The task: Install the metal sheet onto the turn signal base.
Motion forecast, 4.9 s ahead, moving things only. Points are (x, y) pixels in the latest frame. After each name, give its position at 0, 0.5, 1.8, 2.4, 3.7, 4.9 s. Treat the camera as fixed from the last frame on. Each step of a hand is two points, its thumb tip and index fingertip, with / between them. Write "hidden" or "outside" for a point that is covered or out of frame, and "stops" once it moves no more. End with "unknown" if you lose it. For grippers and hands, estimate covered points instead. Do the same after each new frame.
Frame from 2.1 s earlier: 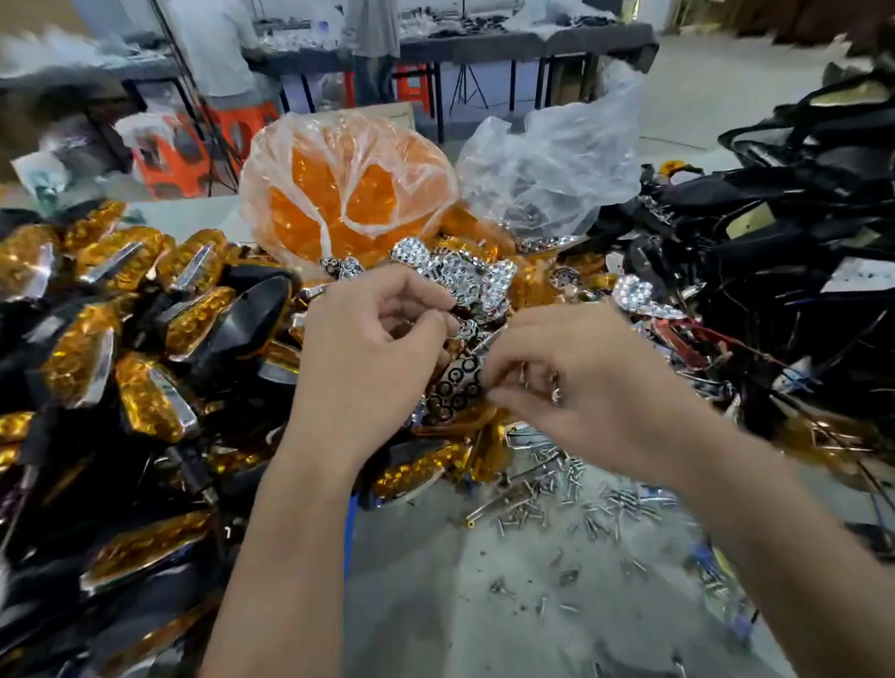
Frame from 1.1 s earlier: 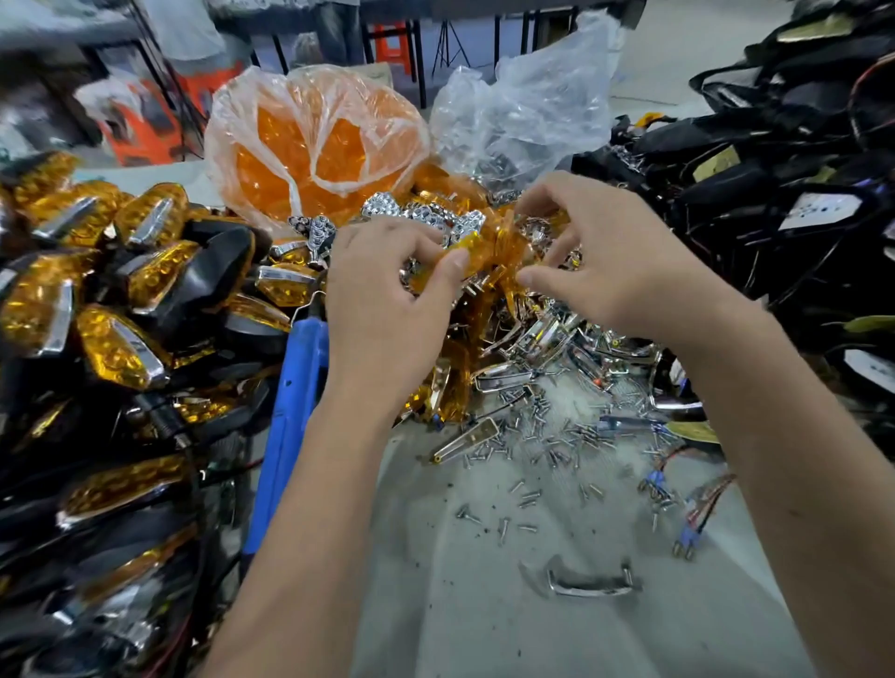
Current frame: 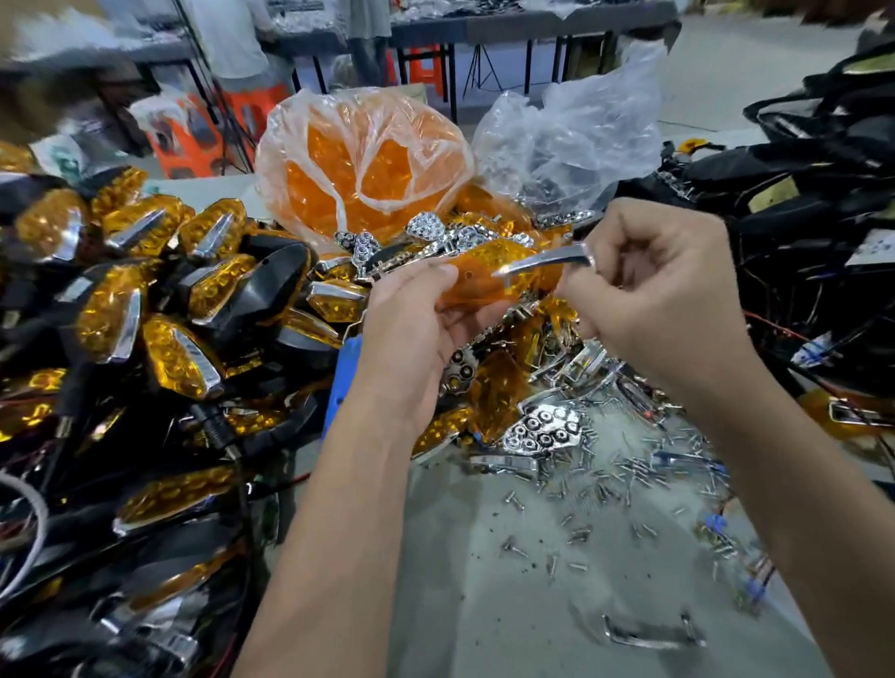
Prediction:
orange turn signal lens: (485, 273) (499, 321) (491, 289) (494, 272) (513, 280) (509, 545)
chrome trim strip: (543, 260) (520, 285) (523, 284) (523, 275) (514, 309) (553, 571)
left hand: (448, 272)/(473, 271) (472, 293)/(490, 306) (498, 271)/(496, 260) (499, 257)/(501, 229) (466, 245)/(485, 229) (395, 220)/(460, 253)
right hand: (567, 281)/(615, 295) (555, 295)/(596, 311) (518, 290)/(517, 295) (534, 269)/(520, 287) (524, 305)/(547, 311) (472, 544)/(493, 505)

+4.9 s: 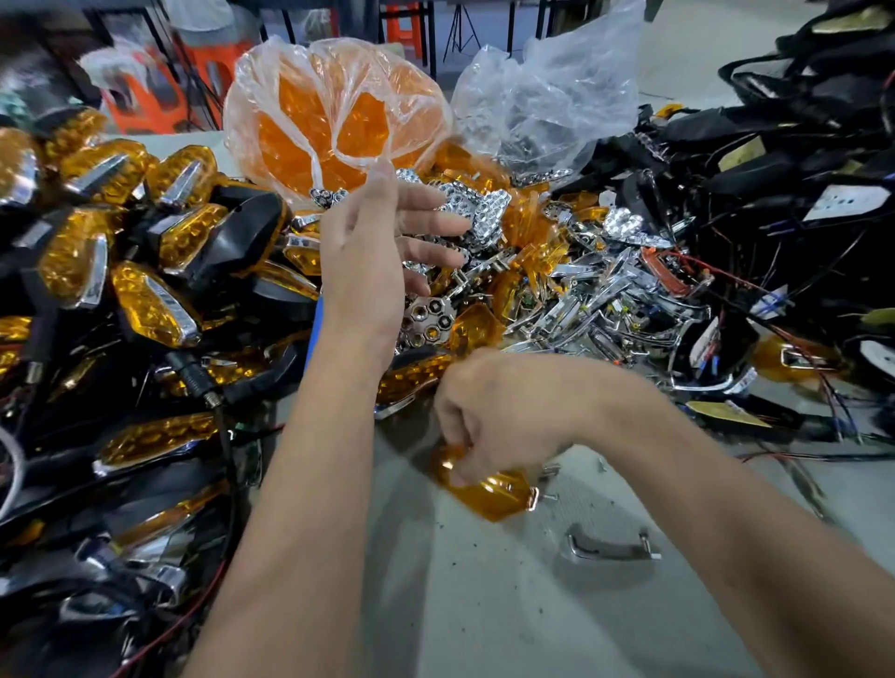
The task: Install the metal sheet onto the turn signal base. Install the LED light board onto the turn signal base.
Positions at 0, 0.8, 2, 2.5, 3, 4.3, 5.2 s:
orange turn signal lens: (487, 485) (503, 465) stops
chrome trim strip: (526, 496) hidden hidden (516, 457) stops
black wired turn signal base with white LED board: hidden hidden outside (540, 266) (484, 254) (504, 242) (484, 218)
left hand: (372, 160)/(439, 198) (689, 175)/(709, 211) (730, 77)/(709, 84) (549, 245)/(523, 239) (489, 255)/(487, 225) (473, 248)/(474, 222) (456, 199)/(467, 195)
right hand: (451, 481)/(471, 447) (691, 260)/(711, 264) (724, 0)/outside (496, 203)/(508, 210) (481, 270)/(488, 264) (505, 230)/(495, 220) (482, 204)/(491, 215)

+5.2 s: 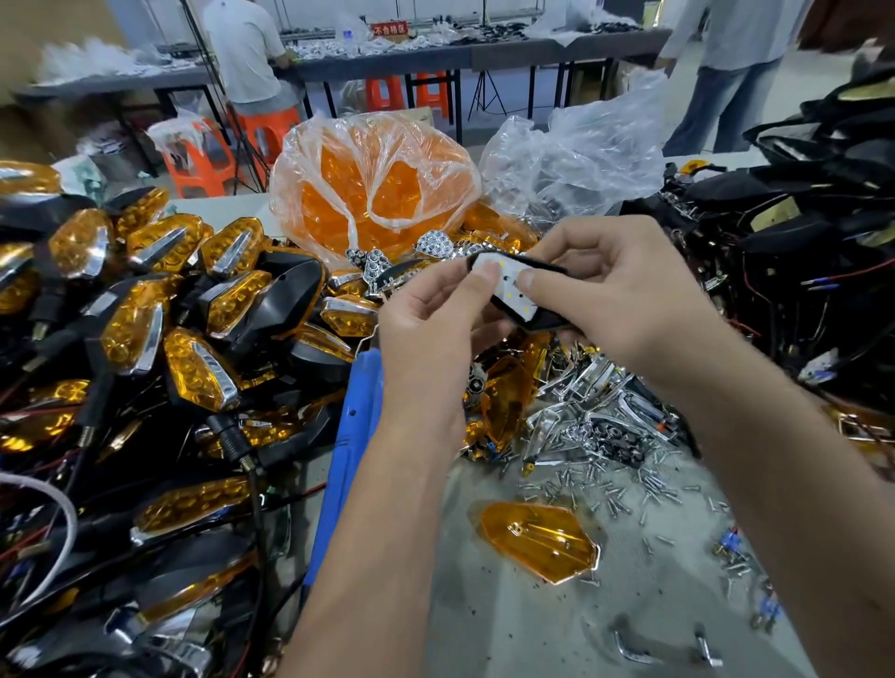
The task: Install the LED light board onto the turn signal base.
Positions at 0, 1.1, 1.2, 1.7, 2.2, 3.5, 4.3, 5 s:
black wired turn signal base with white LED board: (517, 289) (528, 296) (527, 288) (530, 281) (525, 277) (529, 342) (463, 316) (478, 309)
chrome perforated reflector plate: (614, 440) (614, 440) (614, 440) (614, 440) (614, 440) (614, 440) (588, 443) (543, 269)
left hand: (490, 271)/(501, 268) (541, 295)/(529, 293) (539, 297)/(527, 289) (523, 295)/(526, 309) (524, 293)/(528, 284) (538, 321)/(551, 321) (461, 303)/(492, 302) (467, 288)/(490, 279)
right hand: (516, 277)/(525, 288) (548, 258)/(559, 265) (551, 252)/(561, 260) (560, 238)/(571, 253) (553, 245)/(572, 249) (541, 303)/(553, 304) (566, 468)/(564, 429) (543, 246)/(569, 272)

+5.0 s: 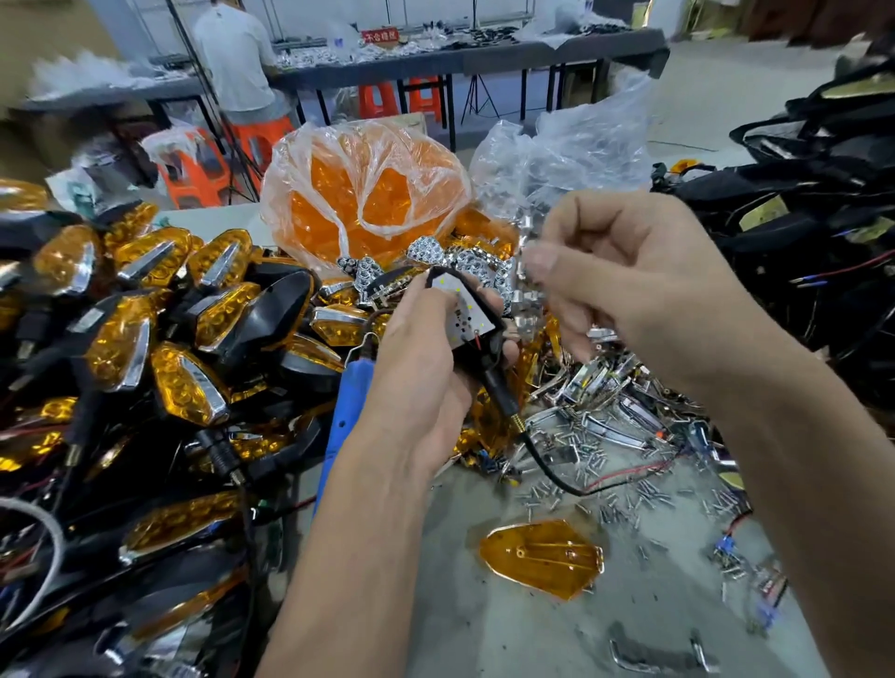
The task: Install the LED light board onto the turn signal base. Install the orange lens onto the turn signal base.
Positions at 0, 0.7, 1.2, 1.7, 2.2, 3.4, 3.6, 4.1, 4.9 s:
black wired turn signal base with white LED board: (466, 316) (491, 344) (490, 343) (477, 330) (450, 301) (456, 311) (451, 311) (448, 326) (440, 315)
chrome perforated reflector plate: (524, 277) (485, 334) (487, 334) (470, 323) (442, 291) (450, 305) (444, 304) (442, 320) (435, 316)
left hand: (454, 296)/(477, 286) (491, 306)/(532, 307) (488, 298)/(527, 296) (488, 298)/(514, 292) (435, 275)/(471, 256) (438, 280)/(447, 317) (442, 283)/(472, 290) (432, 299)/(445, 301) (430, 292)/(465, 283)
right hand: (524, 254)/(552, 279) (484, 343)/(461, 283) (484, 340)/(462, 285) (480, 333)/(450, 266) (466, 294)/(465, 309) (470, 305)/(489, 336) (464, 309)/(480, 346) (465, 327)/(484, 329) (460, 313)/(486, 358)

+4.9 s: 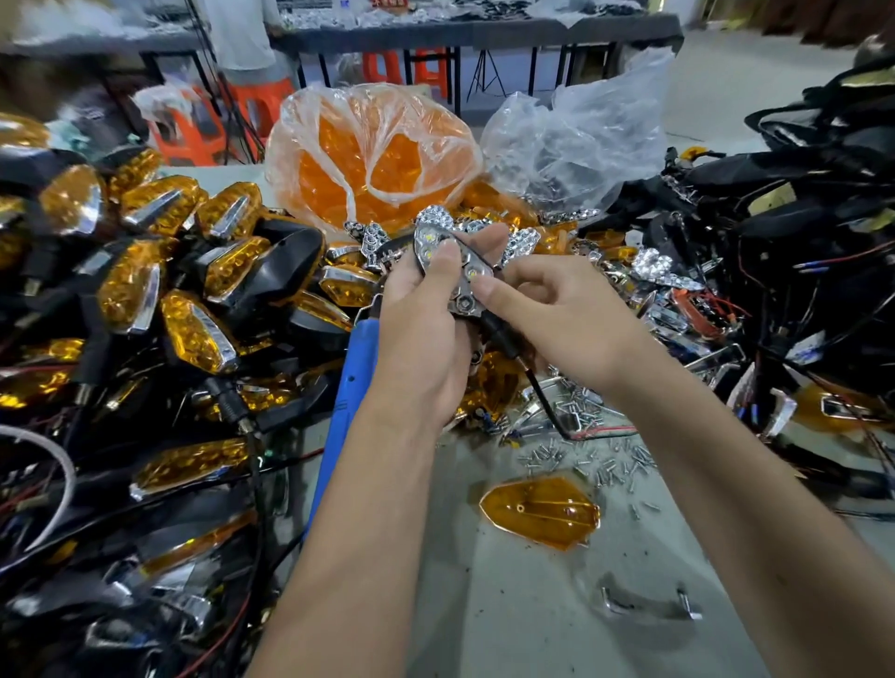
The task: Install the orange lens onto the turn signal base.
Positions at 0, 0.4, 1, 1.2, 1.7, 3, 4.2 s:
orange turn signal lens: (540, 509) (545, 514) (548, 324) (604, 261) (518, 274) (520, 301) (519, 308)
chrome trim strip: (555, 509) (560, 513) (556, 343) hidden hidden (551, 332) (542, 329)
black wired turn signal base with white LED board: (454, 275) (434, 276) (418, 267) (466, 292) (511, 329) (518, 324) (518, 328)
chrome perforated reflector plate: (453, 271) (434, 273) (414, 260) (465, 288) (508, 316) hidden hidden
left hand: (445, 252)/(480, 245) (431, 257)/(443, 244) (434, 258)/(419, 238) (463, 273)/(478, 260) (501, 292)/(528, 286) (522, 295)/(554, 267) (526, 293)/(550, 289)
right hand: (475, 273)/(497, 319) (490, 523)/(518, 463) (487, 278)/(505, 304) (596, 132)/(604, 202) (499, 249)/(498, 223) (494, 279)/(501, 259) (508, 256)/(501, 262)

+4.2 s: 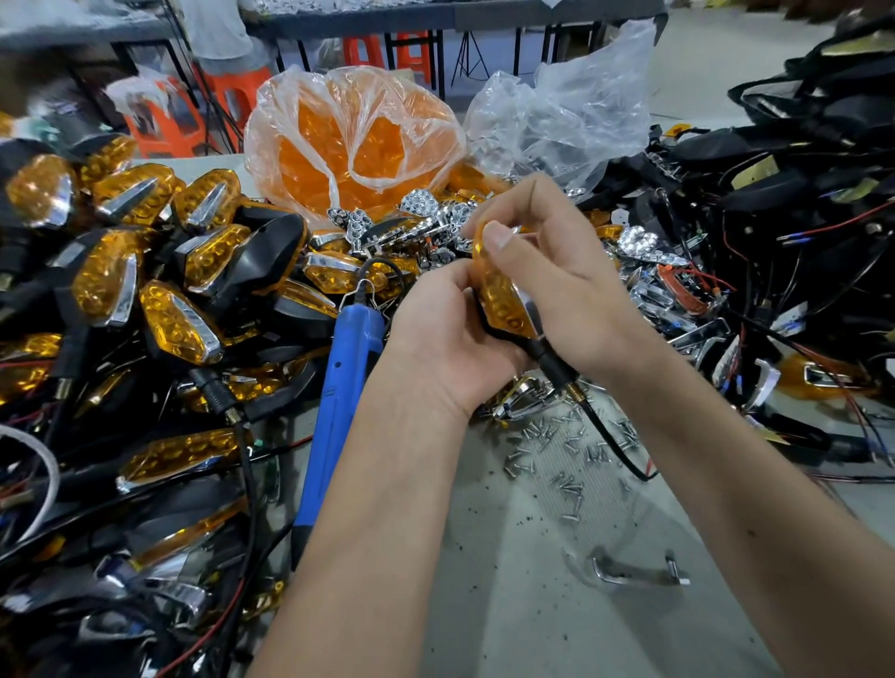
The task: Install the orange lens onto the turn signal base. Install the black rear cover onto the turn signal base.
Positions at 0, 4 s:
orange turn signal lens: (503, 287) (509, 242)
chrome trim strip: (527, 308) (526, 234)
black wired turn signal base with white LED board: (503, 308) (507, 267)
left hand: (511, 272)/(534, 267) (451, 181)/(487, 175)
right hand: (491, 234)/(484, 241) (507, 180)/(492, 270)

